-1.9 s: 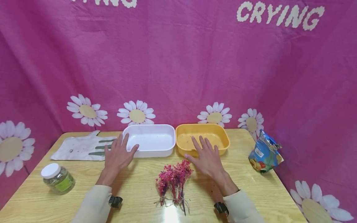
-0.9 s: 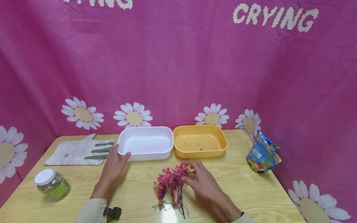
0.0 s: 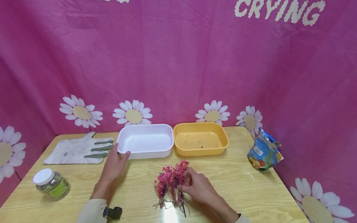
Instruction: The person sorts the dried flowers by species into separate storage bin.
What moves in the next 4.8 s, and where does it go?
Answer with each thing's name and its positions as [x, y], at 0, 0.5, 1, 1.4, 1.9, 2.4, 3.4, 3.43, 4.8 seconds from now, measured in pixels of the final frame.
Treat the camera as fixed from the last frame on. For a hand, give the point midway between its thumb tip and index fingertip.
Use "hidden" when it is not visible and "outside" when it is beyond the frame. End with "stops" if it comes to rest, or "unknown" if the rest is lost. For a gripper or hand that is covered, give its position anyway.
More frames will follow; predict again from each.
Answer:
pink dried flower sprig: [181, 172] [178, 171] [178, 166] [177, 164] [178, 161] [181, 160] [178, 163] [178, 163] [172, 172]
right hand: [183, 180] [182, 179] [188, 171] [185, 175] [185, 174] [184, 173] [184, 176] [184, 176] [180, 178]

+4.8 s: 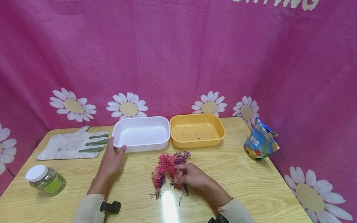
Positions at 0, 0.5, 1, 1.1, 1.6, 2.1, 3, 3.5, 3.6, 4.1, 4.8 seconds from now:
pink dried flower sprig: [169, 165] [175, 159] [177, 152] [177, 150] [175, 135] [167, 126] [161, 121] [159, 133] stops
right hand: [177, 170] [178, 172] [180, 165] [180, 162] [177, 145] [169, 133] [165, 128] [168, 128] [168, 128] [170, 136] [173, 147]

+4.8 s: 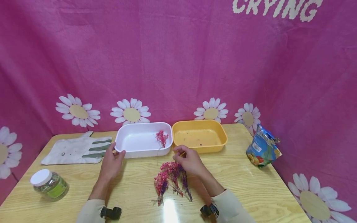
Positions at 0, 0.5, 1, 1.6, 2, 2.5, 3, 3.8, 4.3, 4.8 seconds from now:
pink dried flower sprig: [171, 172] [171, 172] [171, 172] [172, 171] [171, 172] [170, 168] [170, 166] [175, 168] [174, 168] [176, 165]
right hand: [176, 152] [178, 161] [180, 172] [177, 182] [179, 186] [180, 180] [179, 178] [181, 183] [181, 180] [180, 180]

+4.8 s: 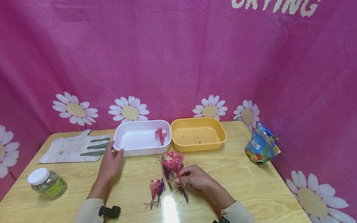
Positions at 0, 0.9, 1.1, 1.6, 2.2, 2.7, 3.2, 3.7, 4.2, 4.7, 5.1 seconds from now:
pink dried flower sprig: [175, 164] [173, 163] [173, 162] [162, 172] [166, 165] [167, 170] [175, 159] [179, 155] [178, 152] [173, 133] [164, 123]
right hand: [179, 178] [181, 175] [183, 170] [177, 179] [178, 178] [180, 179] [183, 170] [183, 170] [182, 166] [175, 145] [167, 134]

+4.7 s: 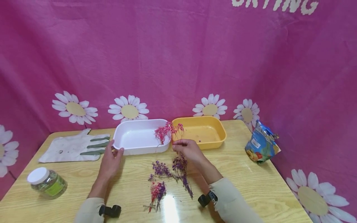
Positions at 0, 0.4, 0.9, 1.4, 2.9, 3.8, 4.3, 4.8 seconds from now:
pink dried flower sprig: [173, 132] [164, 123] [154, 128] [145, 132] stops
pink dried flower sprig: [155, 192] [155, 192] [155, 192] [155, 192] [155, 192] [159, 191] [160, 183] [159, 185]
right hand: [175, 144] [167, 133] [162, 131] [167, 135] [156, 185] [160, 190] [161, 193] [165, 189]

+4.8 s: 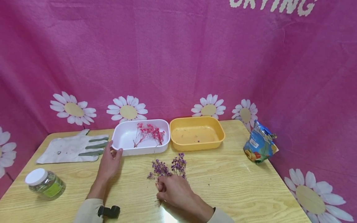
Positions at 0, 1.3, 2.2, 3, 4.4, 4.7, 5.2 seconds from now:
pink dried flower sprig: [158, 185] [159, 183] [158, 180] [157, 175] [164, 132] [162, 129] [162, 139]
right hand: [164, 189] [165, 187] [166, 184] [166, 178] [171, 134] [168, 130] [170, 131]

